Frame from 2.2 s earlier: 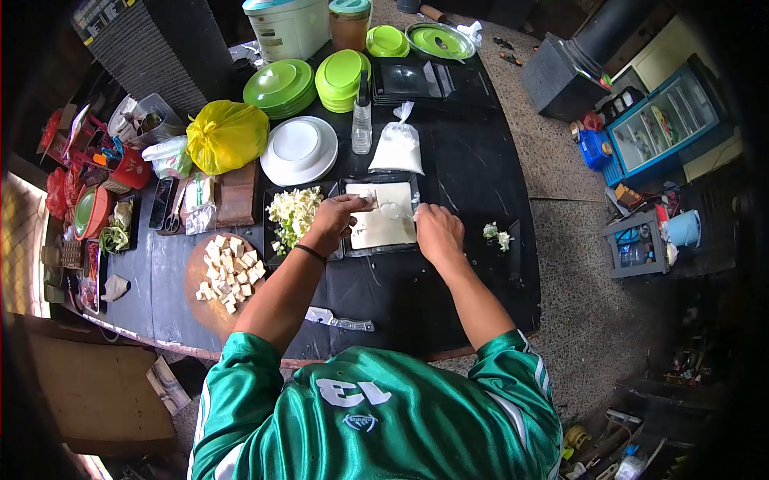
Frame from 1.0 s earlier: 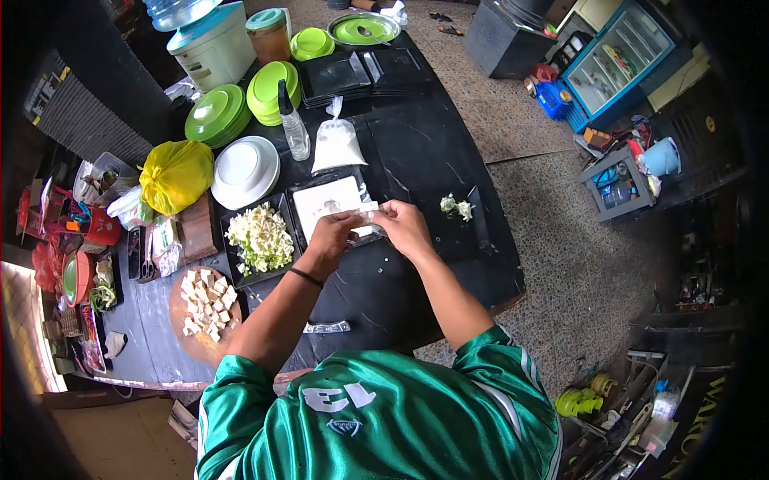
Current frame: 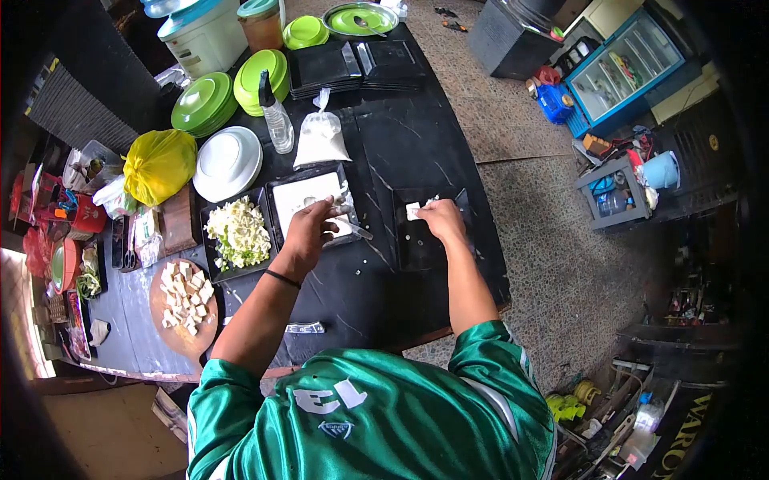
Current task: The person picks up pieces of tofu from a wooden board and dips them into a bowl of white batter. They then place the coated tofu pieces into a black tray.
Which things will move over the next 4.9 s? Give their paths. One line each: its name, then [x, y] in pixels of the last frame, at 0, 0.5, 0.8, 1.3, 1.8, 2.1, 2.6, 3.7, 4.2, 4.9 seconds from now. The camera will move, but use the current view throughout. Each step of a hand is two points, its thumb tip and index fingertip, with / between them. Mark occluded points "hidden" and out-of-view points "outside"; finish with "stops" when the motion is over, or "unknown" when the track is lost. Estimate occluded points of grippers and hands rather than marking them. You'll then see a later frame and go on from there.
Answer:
left hand: [328, 198]/[340, 205] [321, 200]/[334, 204] [317, 204]/[331, 206] [275, 204]/[290, 204] [277, 256]/[270, 241] [241, 316]/[230, 300] [194, 343]/[185, 335] [151, 333]/[156, 325] [148, 327]/[158, 320] [149, 321]/[161, 317]
right hand: [416, 213]/[421, 214] [428, 213]/[432, 216] [423, 217]/[426, 218] [385, 204]/[390, 200] [335, 240]/[338, 224] [319, 274]/[321, 261] [234, 321]/[240, 315] [183, 277]/[182, 265] [172, 283]/[175, 275] [160, 333]/[150, 320]

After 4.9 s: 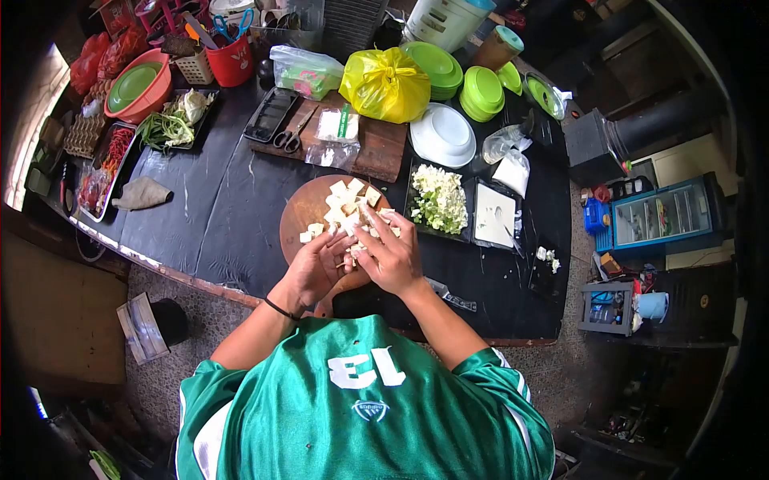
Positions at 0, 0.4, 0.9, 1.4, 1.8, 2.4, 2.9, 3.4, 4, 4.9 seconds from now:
tofu cube: hidden hidden [341, 245] [354, 251] [358, 246] [372, 236] [369, 231] [362, 242] [356, 254] [351, 246]
left hand: [331, 228]/[351, 232] [334, 229]/[351, 234] [339, 241]/[353, 242] [347, 249]/[357, 249] [340, 243]/[363, 246] [323, 233]/[364, 236] [320, 230]/[362, 234] [338, 240]/[359, 241] [354, 251]/[367, 246] [346, 246]/[359, 243]
right hand: [357, 250]/[357, 229] [353, 264]/[352, 231] [355, 277]/[353, 246] [364, 263]/[364, 241] [360, 256]/[366, 240] [376, 239]/[380, 224] [371, 237]/[374, 222] [371, 237]/[374, 229] [364, 265]/[363, 249] [362, 257]/[360, 242]

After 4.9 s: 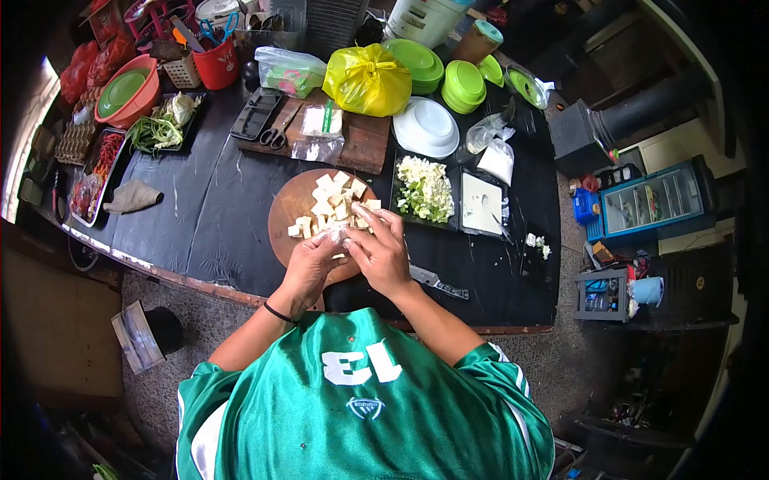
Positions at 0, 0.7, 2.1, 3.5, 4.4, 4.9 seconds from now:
tofu cube: [338, 234] [339, 242] [327, 234] [326, 236] [347, 239] [417, 228]
pinch of chopped vegetables: hidden hidden hidden [422, 196] [429, 203] [437, 229]
left hand: [333, 234]/[346, 231] [338, 241]/[351, 243] [318, 232]/[334, 233] [321, 230]/[337, 233] [340, 235]/[354, 237] [421, 234]/[423, 229]
right hand: [349, 244]/[347, 229] [347, 255]/[343, 235] [422, 181]/[431, 180] [422, 198]/[423, 193] [424, 201]/[428, 200] [439, 227]/[437, 225]

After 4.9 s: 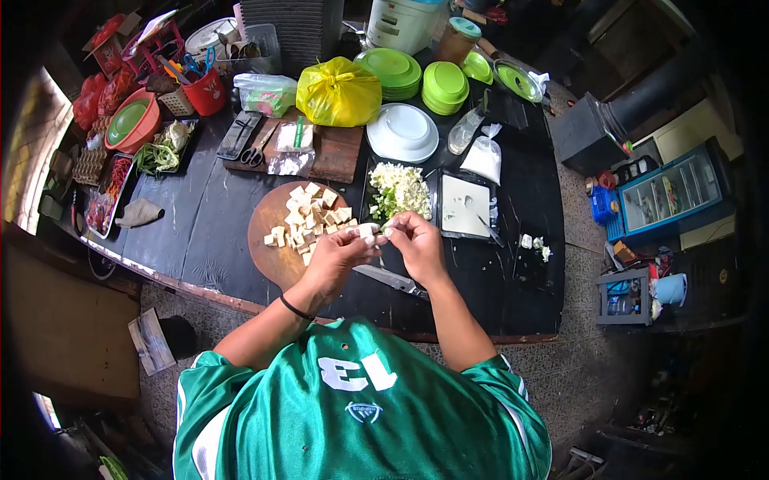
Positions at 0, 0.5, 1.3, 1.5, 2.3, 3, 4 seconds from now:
tofu cube: [367, 232] [387, 247] [383, 247] [382, 248] [364, 243] [355, 250] [352, 251]
pinch of chopped vegetables: [388, 232] [397, 245] hidden hidden hidden hidden hidden
left hand: [368, 237]/[375, 232] [390, 251]/[391, 250] [386, 248]/[390, 249] [387, 248]/[390, 251] [361, 242]/[369, 240] [349, 248]/[360, 247] [342, 250]/[357, 250]
right hand: [389, 229]/[389, 228] [401, 252]/[400, 243] [398, 243]/[400, 238] [395, 246]/[398, 241] [401, 201]/[403, 201] [424, 189]/[425, 187] [416, 209]/[415, 206]

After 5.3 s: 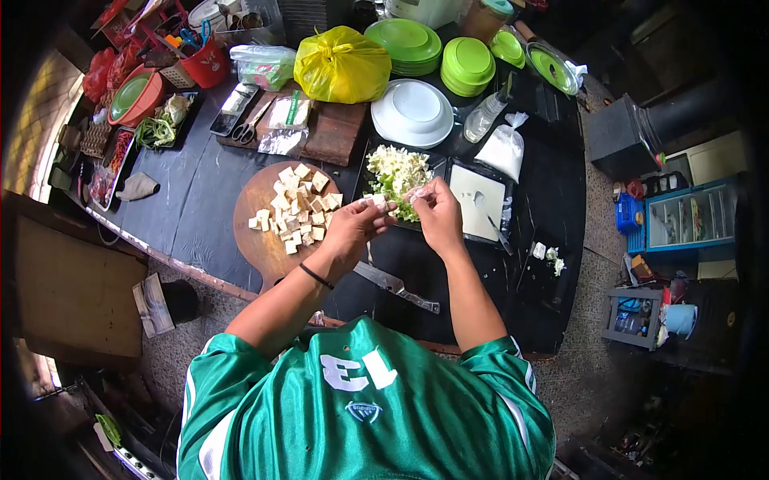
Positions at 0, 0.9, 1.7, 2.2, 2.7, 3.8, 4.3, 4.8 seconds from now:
tofu cube: [379, 200] [389, 198] [378, 208] [371, 215] [378, 224] [367, 231] [348, 236] [305, 248]
pinch of chopped vegetables: [415, 198] [407, 206] [391, 216] [382, 220] hidden hidden hidden hidden
left hand: [378, 202]/[386, 201] [393, 202]/[394, 198] [386, 214]/[384, 211] [376, 221]/[376, 215] [369, 223]/[383, 226] [365, 232]/[377, 230] [332, 233]/[349, 239] [300, 247]/[316, 246]
right hand: [414, 195]/[417, 196] [409, 209]/[413, 200] [398, 222]/[401, 215] [388, 226]/[392, 221] [391, 227]/[391, 221] [385, 246]/[373, 227] [357, 267]/[350, 244] [325, 270]/[322, 249]

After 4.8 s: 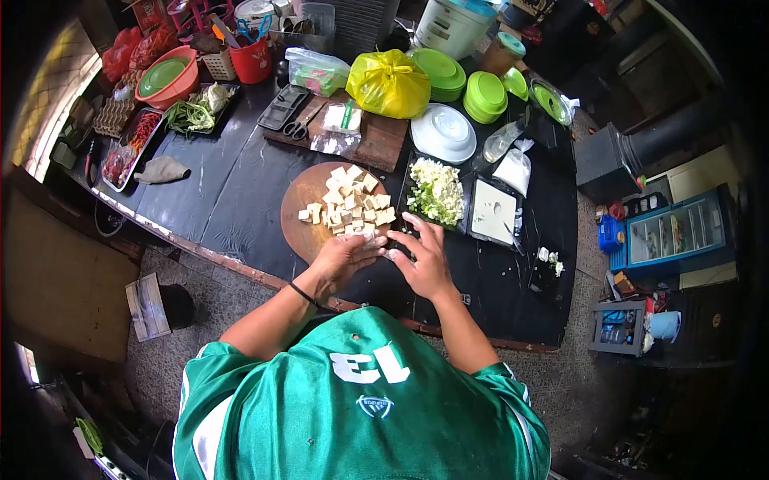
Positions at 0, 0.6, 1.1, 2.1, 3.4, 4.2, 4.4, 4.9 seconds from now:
tofu cube: [368, 236] [317, 227] [334, 219] [345, 218] [382, 228] stops
left hand: [364, 235]/[377, 236] [311, 226]/[325, 227] [321, 215]/[339, 217] [330, 211]/[352, 215] [370, 220]/[386, 226] stops
right hand: [394, 254]/[392, 235] [434, 217]/[436, 215] [428, 208]/[428, 201] [427, 202]/[432, 199] [388, 222]/[390, 218] [386, 225]/[387, 220] [388, 227]/[386, 219] [384, 235]/[379, 219]

